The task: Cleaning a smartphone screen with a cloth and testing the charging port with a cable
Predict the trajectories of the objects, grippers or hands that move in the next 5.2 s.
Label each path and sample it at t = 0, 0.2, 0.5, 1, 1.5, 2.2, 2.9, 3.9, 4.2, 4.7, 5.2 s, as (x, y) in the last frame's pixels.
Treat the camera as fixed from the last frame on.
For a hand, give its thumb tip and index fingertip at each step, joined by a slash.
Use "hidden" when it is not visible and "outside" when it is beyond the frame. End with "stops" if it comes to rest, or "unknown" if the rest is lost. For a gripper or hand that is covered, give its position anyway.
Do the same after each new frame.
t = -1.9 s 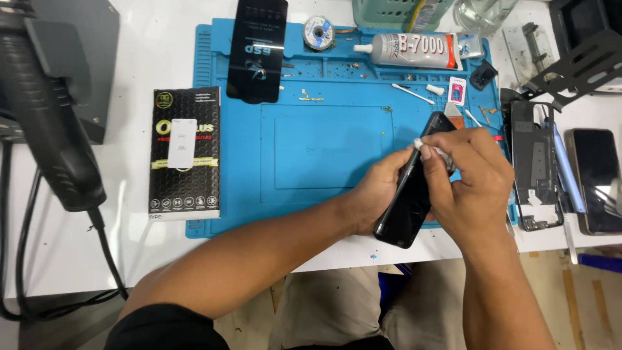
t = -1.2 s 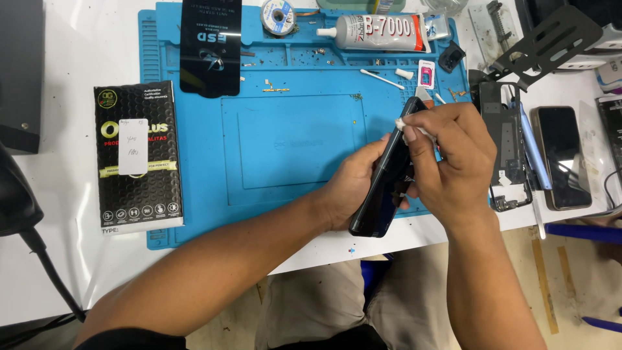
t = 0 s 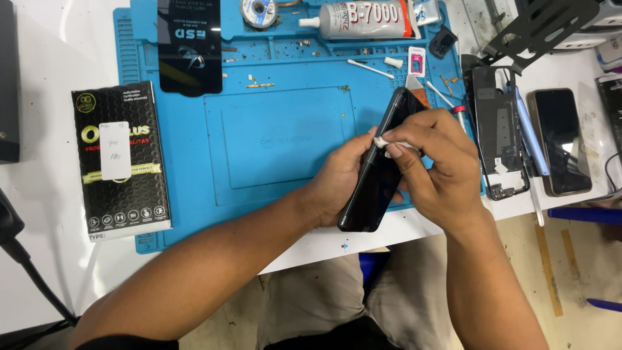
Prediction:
black smartphone: (380, 162) (382, 158) (383, 153) (386, 160) (371, 157) (376, 151) (375, 148) (374, 149) (373, 149) (376, 153) (379, 157)
small white cleaning cloth: (391, 145) (395, 162) (378, 172) (366, 212) (364, 184) (362, 187) (366, 174) (366, 176) (364, 171) (352, 189) (402, 178)
left hand: (377, 127)/(411, 153) (378, 126)/(404, 158) (379, 127)/(408, 153) (383, 126)/(405, 167) (380, 123)/(383, 163) (380, 116)/(385, 159) (377, 121)/(395, 152) (382, 116)/(392, 152) (381, 116)/(392, 153) (375, 120)/(401, 157) (379, 124)/(396, 163)
right hand: (395, 142)/(389, 135) (395, 161)/(389, 153) (377, 171)/(374, 162) (361, 205)/(357, 200) (363, 180)/(356, 175) (362, 182)/(354, 178) (364, 169)/(357, 163) (367, 172)/(359, 166) (366, 168)/(358, 165) (368, 192)/(355, 187) (400, 176)/(401, 169)

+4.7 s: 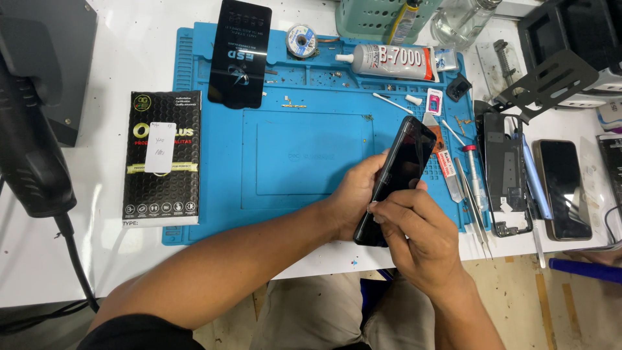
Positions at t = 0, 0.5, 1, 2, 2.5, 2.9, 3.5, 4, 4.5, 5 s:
black smartphone: (396, 179) (399, 182) (397, 180) (397, 182) (405, 191) (412, 209) (406, 206) (419, 208) (409, 207) (409, 211)
small white cleaning cloth: (372, 208) (420, 205) (388, 198) (386, 234) (418, 238) (456, 218) (416, 212) (421, 252) (402, 258) (470, 215)
left hand: (397, 149)/(418, 185) (401, 153)/(414, 190) (396, 153)/(408, 183) (391, 150)/(422, 177) (400, 151)/(441, 184) (418, 186)/(446, 198) (408, 182)/(428, 201) (420, 178)/(449, 207) (412, 177)/(444, 201) (416, 188)/(440, 205)
right hand: (386, 212)/(375, 207) (417, 201)/(418, 195) (394, 195)/(391, 191) (394, 230)/(388, 224) (434, 236)/(433, 228) (488, 216)/(488, 207) (467, 209)/(456, 209) (443, 250)/(449, 242) (435, 261)/(429, 252) (488, 217)/(481, 206)

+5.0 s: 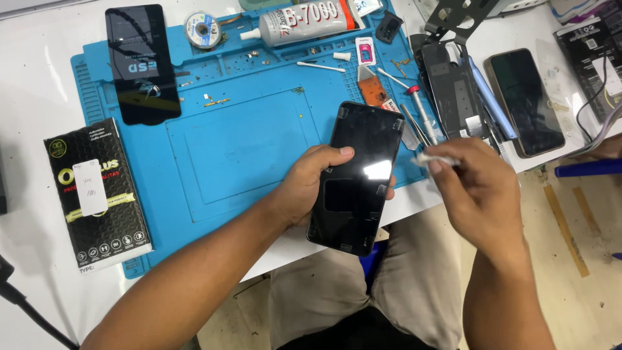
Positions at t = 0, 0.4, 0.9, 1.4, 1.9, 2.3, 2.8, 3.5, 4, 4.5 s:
black smartphone: (356, 178) (363, 190) (376, 212) (380, 222) (373, 188) (378, 185) (391, 204) (394, 200) (394, 194) (381, 187)
small white cleaning cloth: (432, 159) (382, 46) stops
left hand: (353, 153)/(387, 162) (363, 173)/(393, 175) (379, 207)/(396, 216) (386, 217)/(392, 227) (365, 167)/(380, 174) (354, 145)/(371, 146) (368, 143)/(381, 140) (351, 119)/(365, 121) (336, 116)/(356, 111) (354, 220)/(314, 211)
right hand: (434, 160)/(427, 151) (415, 67)/(406, 34) (438, 196)/(426, 170) (439, 208)/(433, 188) (393, 231)/(393, 181) (398, 223)/(393, 182) (409, 244)/(401, 202) (433, 227)/(400, 205) (425, 225)/(400, 204) (405, 222)/(402, 190)

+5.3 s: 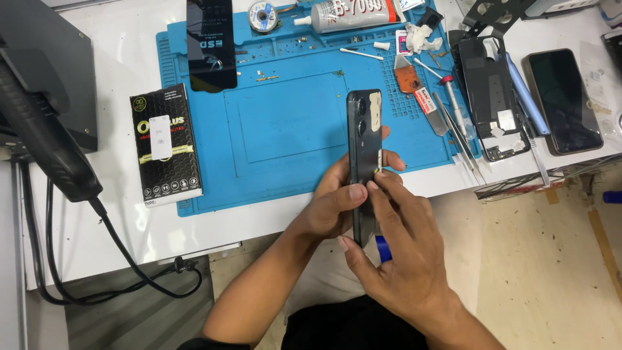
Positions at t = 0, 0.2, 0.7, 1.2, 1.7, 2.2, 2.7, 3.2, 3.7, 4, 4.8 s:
black smartphone: (364, 163) (370, 169) (400, 179) (409, 144) (391, 145) (386, 153) (380, 158) (378, 165) (379, 160) (380, 161) (382, 177)
left hand: (364, 188)/(386, 132) (379, 193)/(380, 133) (431, 223)/(397, 147) (391, 132)/(382, 139) (376, 127)/(390, 141) (380, 141)/(428, 118) (363, 143)/(406, 121) (318, 155)/(350, 138) (374, 152)/(414, 126) (380, 153)/(420, 127) (383, 190)/(422, 153)
right hand: (346, 235)/(373, 188) (371, 236)/(382, 185) (427, 187)/(388, 152) (450, 137)/(392, 120) (433, 140)/(375, 129) (421, 150)/(373, 140) (415, 162)/(385, 152) (417, 166)/(402, 159) (413, 164)/(400, 159) (414, 165)/(400, 161) (415, 181)/(418, 184)

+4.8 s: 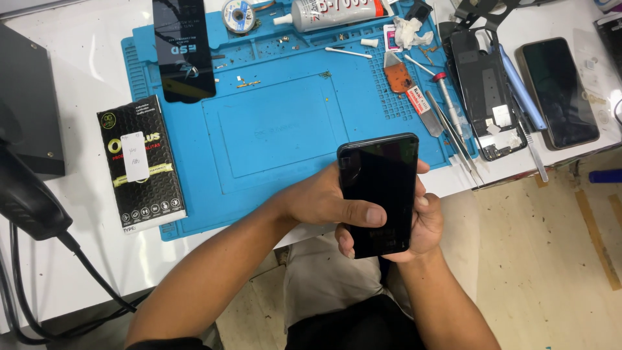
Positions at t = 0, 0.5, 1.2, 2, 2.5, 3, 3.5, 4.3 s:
black smartphone: (379, 194) (379, 200) (378, 199) (384, 211) (377, 201) (372, 192) (341, 144) (329, 143)
left hand: (383, 217)/(421, 168) (382, 226)/(424, 178) (383, 226)/(422, 181) (386, 243)/(431, 192) (378, 203)/(418, 175) (366, 173)/(409, 158) (297, 104)/(359, 106) (286, 112)/(357, 105)
right hand: (414, 196)/(417, 199) (413, 201)/(416, 203) (413, 201)/(416, 204) (419, 218)/(425, 214) (416, 206)/(416, 203) (416, 195)/(370, 174) (463, 248)/(434, 231) (506, 174)/(506, 185)

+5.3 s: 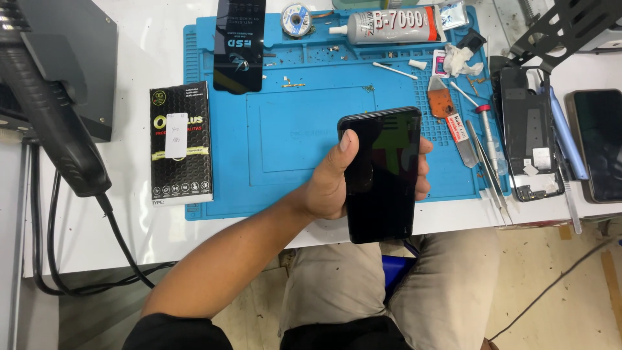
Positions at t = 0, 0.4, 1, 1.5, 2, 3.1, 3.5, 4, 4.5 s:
black smartphone: (380, 175) (389, 183) (401, 196) (390, 183) (388, 181) (378, 166) (377, 167) (377, 167) (361, 150)
grey charging cable: hidden (528, 278) (528, 263) (520, 261) (525, 260) (498, 232) (496, 229) (495, 229) (432, 270)
left hand: (349, 133)/(425, 146) (359, 150)/(436, 159) (368, 173)/(447, 177) (354, 129)/(438, 157) (355, 125)/(436, 153) (322, 98)/(394, 124) (327, 97)/(395, 126) (329, 97)/(394, 126) (307, 89)/(371, 110)

